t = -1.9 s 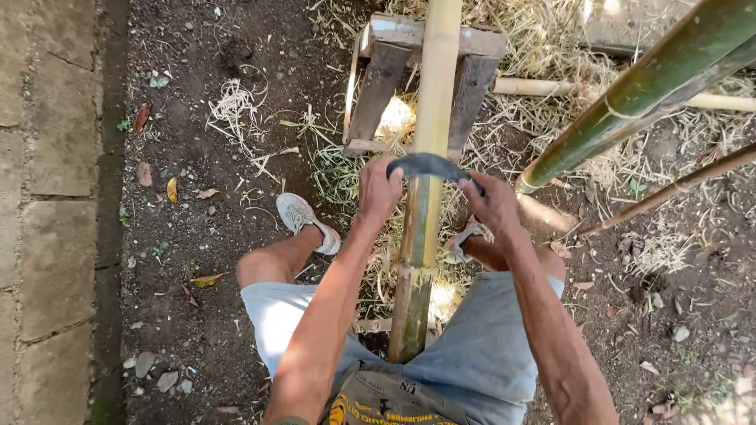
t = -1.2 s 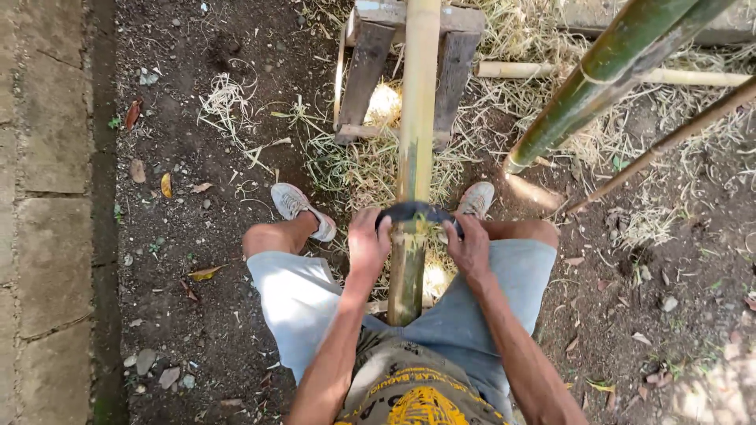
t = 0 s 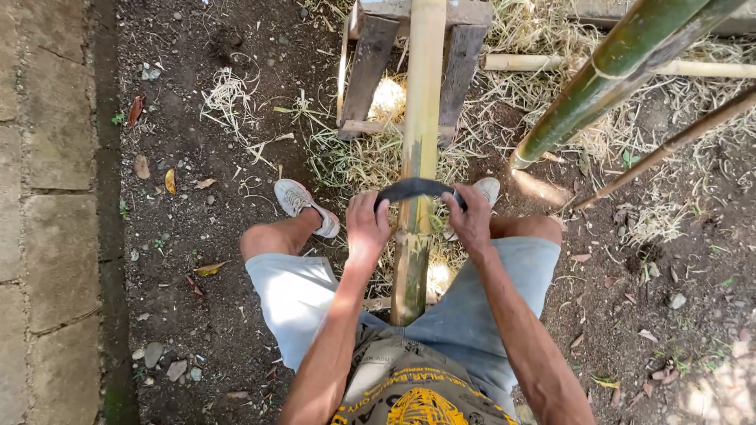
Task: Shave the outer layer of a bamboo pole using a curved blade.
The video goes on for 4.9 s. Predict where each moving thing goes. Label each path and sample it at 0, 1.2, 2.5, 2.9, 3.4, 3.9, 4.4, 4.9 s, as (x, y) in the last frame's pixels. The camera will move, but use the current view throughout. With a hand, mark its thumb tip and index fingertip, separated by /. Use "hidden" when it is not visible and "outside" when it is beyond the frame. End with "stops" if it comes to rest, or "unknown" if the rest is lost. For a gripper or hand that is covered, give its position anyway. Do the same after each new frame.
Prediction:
curved dark blade: (419, 187) (417, 161) (412, 171) (413, 229) (413, 128) (405, 222) (415, 143) (409, 176)
left hand: (383, 200)/(376, 192) (381, 178)/(380, 171) (377, 187)/(376, 183) (377, 245)/(369, 236) (381, 143)/(378, 139) (375, 241)/(368, 231) (383, 161)/(385, 157) (377, 191)/(375, 187)
right hand: (445, 194)/(453, 188) (449, 168)/(457, 165) (445, 179)/(453, 174) (453, 239)/(454, 226) (447, 136)/(459, 141) (445, 236)/(449, 221) (449, 146)/(459, 141) (444, 183)/(453, 179)

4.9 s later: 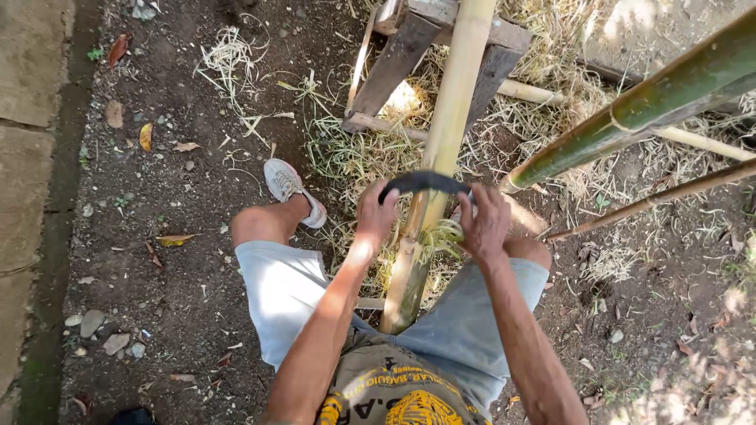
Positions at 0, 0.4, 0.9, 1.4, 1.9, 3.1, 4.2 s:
curved dark blade: (428, 181) (417, 229) (435, 130) (415, 222) (417, 218) (414, 226) (410, 170)
pale shaved bamboo pole: (438, 163) (438, 163) (438, 163) (438, 163) (438, 163) (438, 163) (445, 147)
left hand: (392, 189)/(390, 185) (386, 240)/(382, 229) (403, 143)/(402, 141) (385, 233)/(383, 225) (386, 226)/(382, 214) (386, 237)/(379, 225) (421, 293)/(419, 280)
right hand: (461, 194)/(469, 192) (458, 245)/(461, 232) (466, 140)/(479, 149) (449, 243)/(461, 234) (458, 242)/(465, 230) (450, 248)/(460, 238) (430, 214)/(443, 206)

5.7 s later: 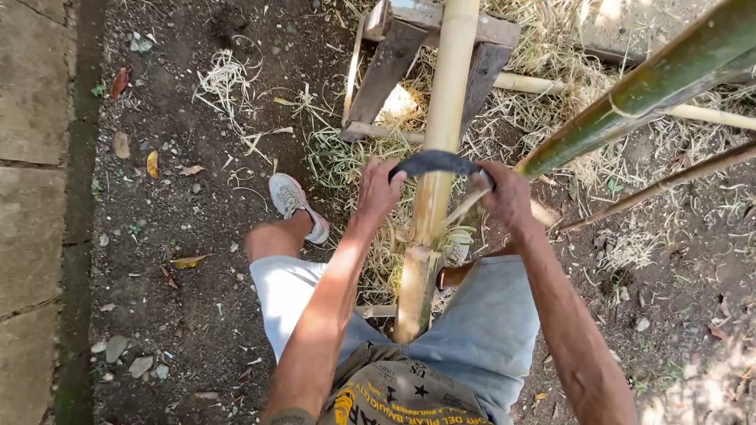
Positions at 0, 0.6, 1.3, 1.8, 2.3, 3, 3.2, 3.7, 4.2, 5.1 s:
curved dark blade: (439, 161) (435, 185) (431, 147) (429, 180) (421, 211) (419, 195) (413, 227) (422, 153) (417, 198) (413, 185)
pale shaved bamboo pole: (435, 176) (435, 176) (435, 176) (435, 176) (435, 176) (435, 176) (435, 176) (435, 176) (435, 176) (446, 155)
left hand: (400, 174)/(399, 170) (407, 191)/(398, 182) (402, 159)/(401, 161) (403, 189)/(397, 183) (389, 222)/(390, 216) (395, 206)/(393, 202) (389, 234)/(384, 229) (400, 173)/(401, 180) (396, 210)/(396, 206) (435, 285)/(436, 271)
right hand: (476, 174)/(477, 168) (468, 202)/(476, 197) (461, 158)/(477, 167) (460, 197)/(475, 198) (453, 225)/(470, 223) (453, 213)/(462, 206) (449, 240)/(458, 227) (448, 155)/(462, 150) (446, 210)/(459, 207) (449, 200)/(459, 199)

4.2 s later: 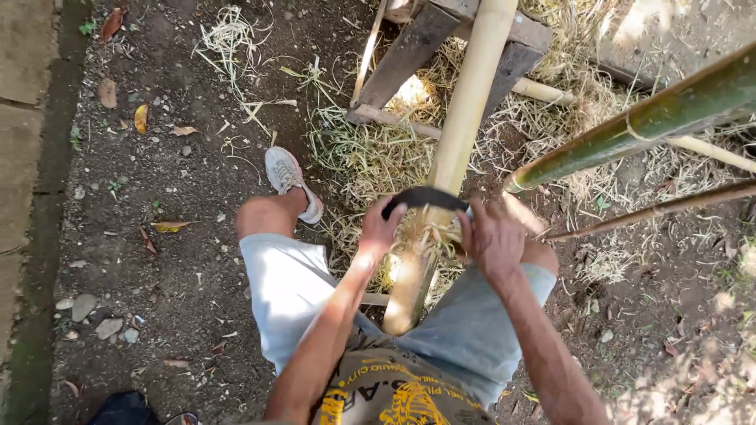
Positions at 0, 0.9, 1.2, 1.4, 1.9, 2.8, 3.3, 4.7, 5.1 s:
curved dark blade: (429, 196) (425, 182) (418, 191) (423, 189) (443, 174) (428, 237) (450, 141) (439, 162) (426, 235)
pale shaved bamboo pole: (449, 166) (464, 155) (452, 169) (445, 166) (449, 172) stops
left hand: (404, 206)/(404, 201) (434, 287)/(435, 273) (427, 297)/(428, 277) (427, 294)/(398, 272) (392, 205)/(387, 190) (390, 245)/(385, 236) (413, 152)/(410, 143) (405, 173)/(404, 163) (389, 248)/(381, 233)
right hand: (459, 213)/(472, 211) (461, 202)/(470, 203) (456, 208)/(464, 205) (460, 211)/(467, 204) (476, 186)/(489, 188) (458, 256)/(473, 251) (477, 154)/(488, 159) (470, 170)/(483, 176) (454, 252)/(469, 244)

